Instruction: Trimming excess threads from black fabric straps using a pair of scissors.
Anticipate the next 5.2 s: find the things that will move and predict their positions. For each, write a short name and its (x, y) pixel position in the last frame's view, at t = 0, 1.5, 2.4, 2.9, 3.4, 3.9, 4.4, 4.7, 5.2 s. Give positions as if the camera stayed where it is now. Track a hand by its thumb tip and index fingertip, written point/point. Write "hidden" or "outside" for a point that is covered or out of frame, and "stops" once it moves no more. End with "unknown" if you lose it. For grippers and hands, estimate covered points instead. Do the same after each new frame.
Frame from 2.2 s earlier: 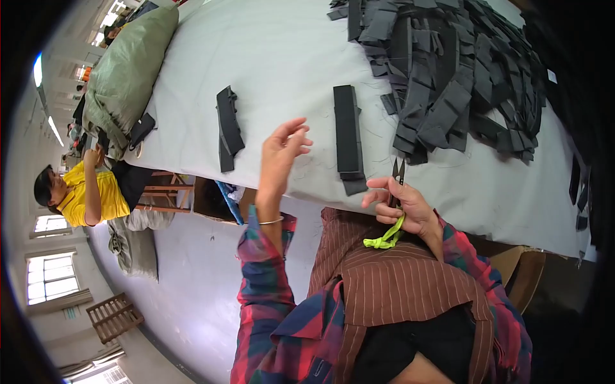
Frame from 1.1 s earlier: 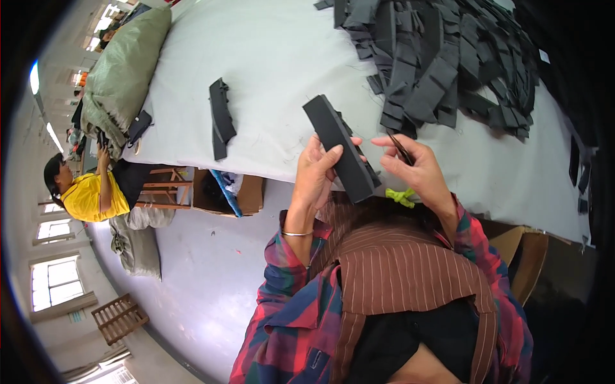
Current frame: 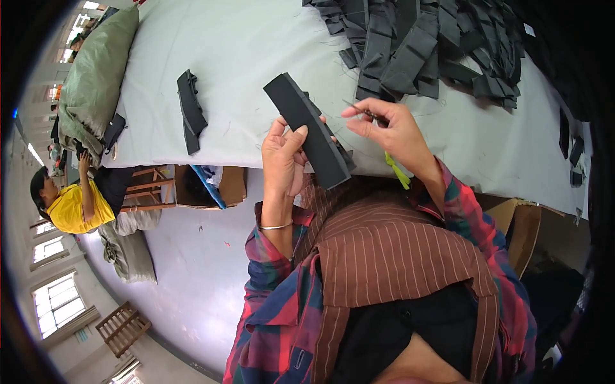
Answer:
black fabric strap: (308, 130) (341, 139) (345, 141) (339, 140) (338, 143) stops
thread snips with neon yellow ribbon: (370, 115) (372, 157) (365, 126) (381, 115) (380, 124) (384, 122) (383, 126) stops
left hand: (305, 128)/(304, 113) (336, 131)/(335, 113) (345, 136)/(341, 116) (336, 135)/(334, 117) (334, 138)/(334, 119) (334, 141)/(335, 121) (328, 138)/(329, 116) unknown
right hand: (349, 126)/(347, 117) (367, 156)/(351, 141) (356, 130)/(359, 122) (371, 123)/(375, 109) (369, 132)/(370, 119) (375, 130)/(371, 119) (373, 133)/(371, 123) stops

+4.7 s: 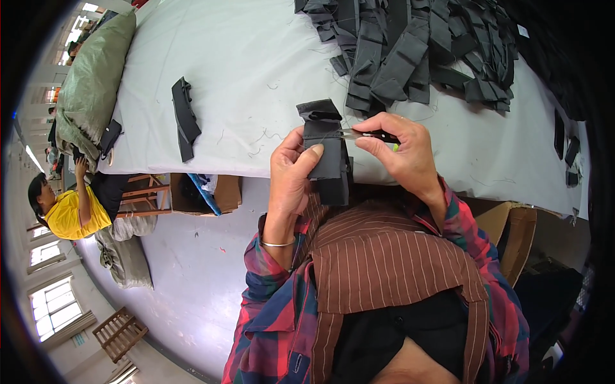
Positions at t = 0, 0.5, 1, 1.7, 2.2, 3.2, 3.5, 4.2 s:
black fabric strap: (327, 152) (326, 152) (326, 151) (327, 151) (327, 152) (342, 160) (341, 153) (343, 169)
thread snips with neon yellow ribbon: (371, 135) (370, 135) (371, 134) (371, 134) (371, 135) (365, 124) (372, 109) (377, 116)
right hand: (359, 143)/(360, 128) (359, 143)/(363, 131) (360, 140)/(361, 131) (361, 140)/(361, 132) (361, 140)/(360, 131) (346, 132)/(345, 121) (356, 115)/(353, 117) (364, 123)/(355, 118)

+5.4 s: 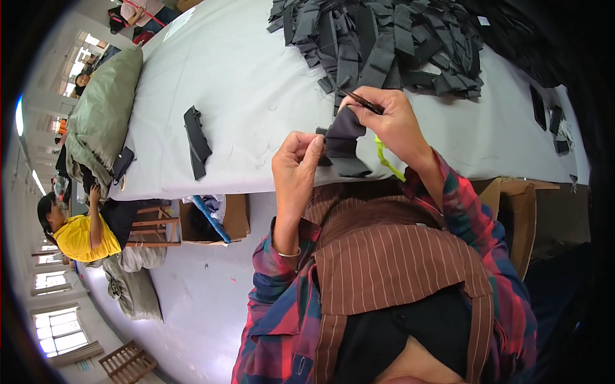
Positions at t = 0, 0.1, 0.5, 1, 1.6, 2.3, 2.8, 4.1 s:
black fabric strap: (342, 144) (344, 142) (341, 144) (351, 139) (315, 134) (313, 132) (308, 129) (324, 131)
thread snips with neon yellow ribbon: (363, 103) (367, 104) (361, 110) (374, 115) (377, 148) (348, 143) (352, 136) (365, 127)
left hand: (324, 142)/(322, 138) (315, 138)/(315, 140) (320, 137)/(321, 150) (319, 142)/(324, 144) (309, 138)/(315, 132) (316, 144)/(318, 140) (314, 141)/(314, 135) (313, 142)/(318, 125)
right hand: (350, 108)/(347, 108) (353, 109)/(350, 110) (349, 116)/(344, 117) (353, 118)/(345, 109) (362, 165)/(351, 145) (341, 150)/(344, 138) (344, 142)/(346, 134) (356, 134)/(352, 120)

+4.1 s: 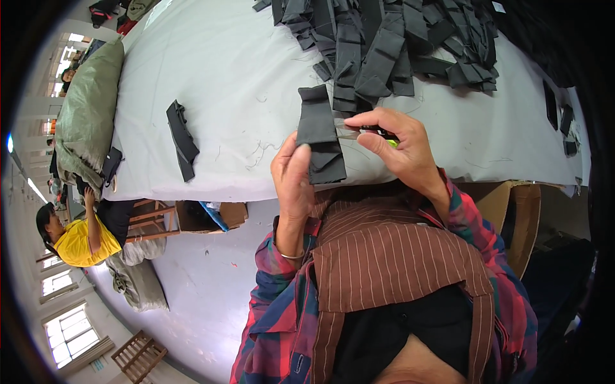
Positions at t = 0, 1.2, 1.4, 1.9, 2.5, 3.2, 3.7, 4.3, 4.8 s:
black fabric strap: (320, 134) (325, 134) (326, 135) (337, 143) (338, 149) (328, 131) stops
thread snips with neon yellow ribbon: (369, 132) (372, 141) (378, 136) (359, 102) (371, 127) (364, 155) (366, 119) (373, 123) (367, 133)
left hand: (307, 149)/(313, 126) (324, 146)/(323, 135) (325, 146)/(324, 133) (334, 152)/(337, 137) (329, 131)/(324, 154) (315, 134)/(318, 128) (332, 145)/(328, 132) (322, 145)/(318, 132) (320, 148)/(320, 136)
right hand: (358, 141)/(353, 123) (362, 145)/(360, 135) (362, 145)/(362, 133) (345, 109)/(343, 119) (348, 134)/(356, 120) (350, 157)/(352, 150) (347, 133)/(343, 127) (362, 135)/(363, 115) (358, 138)/(363, 126)

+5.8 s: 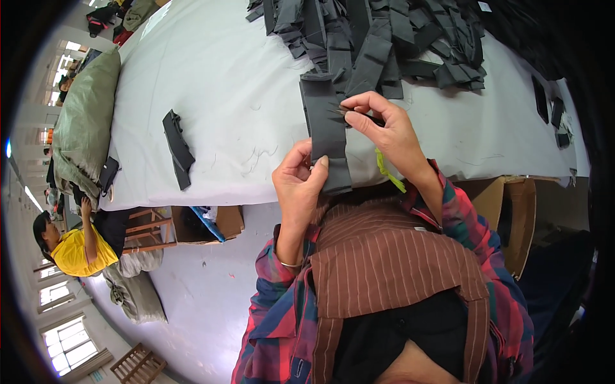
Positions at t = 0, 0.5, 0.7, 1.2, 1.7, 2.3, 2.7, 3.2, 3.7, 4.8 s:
black fabric strap: (327, 132) (340, 131) (342, 132) (356, 141) (344, 159) (341, 163) (352, 169) (325, 143) (329, 135) (328, 135)
thread snips with neon yellow ribbon: (357, 114) (358, 90) (364, 89) (365, 94) (370, 124) (366, 132) (362, 142) (370, 113) (366, 129) (362, 133)
left hand: (326, 158)/(325, 141) (334, 174)/(337, 161) (334, 180)/(339, 164) (311, 127)/(311, 126) (320, 119)/(322, 139) (313, 122)/(314, 142) (316, 135)/(314, 116) (328, 134)/(314, 120) (328, 122)/(322, 111) (326, 122)/(322, 110)
right hand: (348, 117)/(347, 109) (349, 92)/(353, 78) (349, 92)/(357, 83) (345, 103)/(338, 103) (358, 131)/(362, 112) (351, 142)/(352, 125) (343, 155)/(337, 115) (353, 128)/(351, 99) (366, 134)/(364, 123) (365, 134)/(360, 129)

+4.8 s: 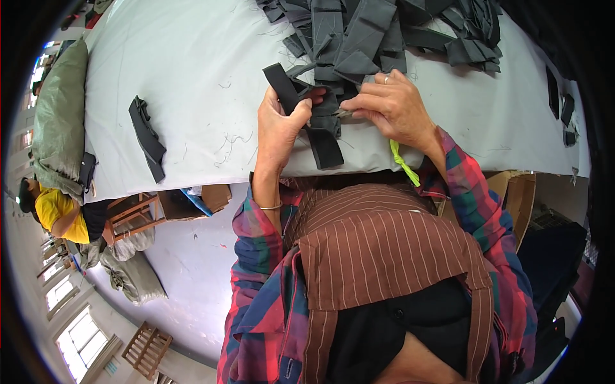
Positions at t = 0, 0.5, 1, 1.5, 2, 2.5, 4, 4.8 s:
black fabric strap: (312, 115) (312, 115) (313, 116) (313, 116) (270, 161) (211, 165) (170, 115) (170, 115)
thread snips with neon yellow ribbon: (354, 112) (353, 109) (343, 112) (341, 113) (362, 96) (298, 169) (358, 65) (366, 62)
left hand: (309, 100)/(305, 85) (309, 102)/(305, 86) (309, 102)/(303, 86) (310, 102)/(304, 88) (260, 152)/(264, 127) (201, 159)/(191, 128) outside unknown
right hand: (357, 113)/(351, 108) (356, 113)/(354, 106) (339, 115)/(338, 110) (334, 116)/(336, 110) (359, 105)/(351, 92) (284, 186)/(274, 176) (350, 68)/(347, 59) (360, 65)/(362, 52)

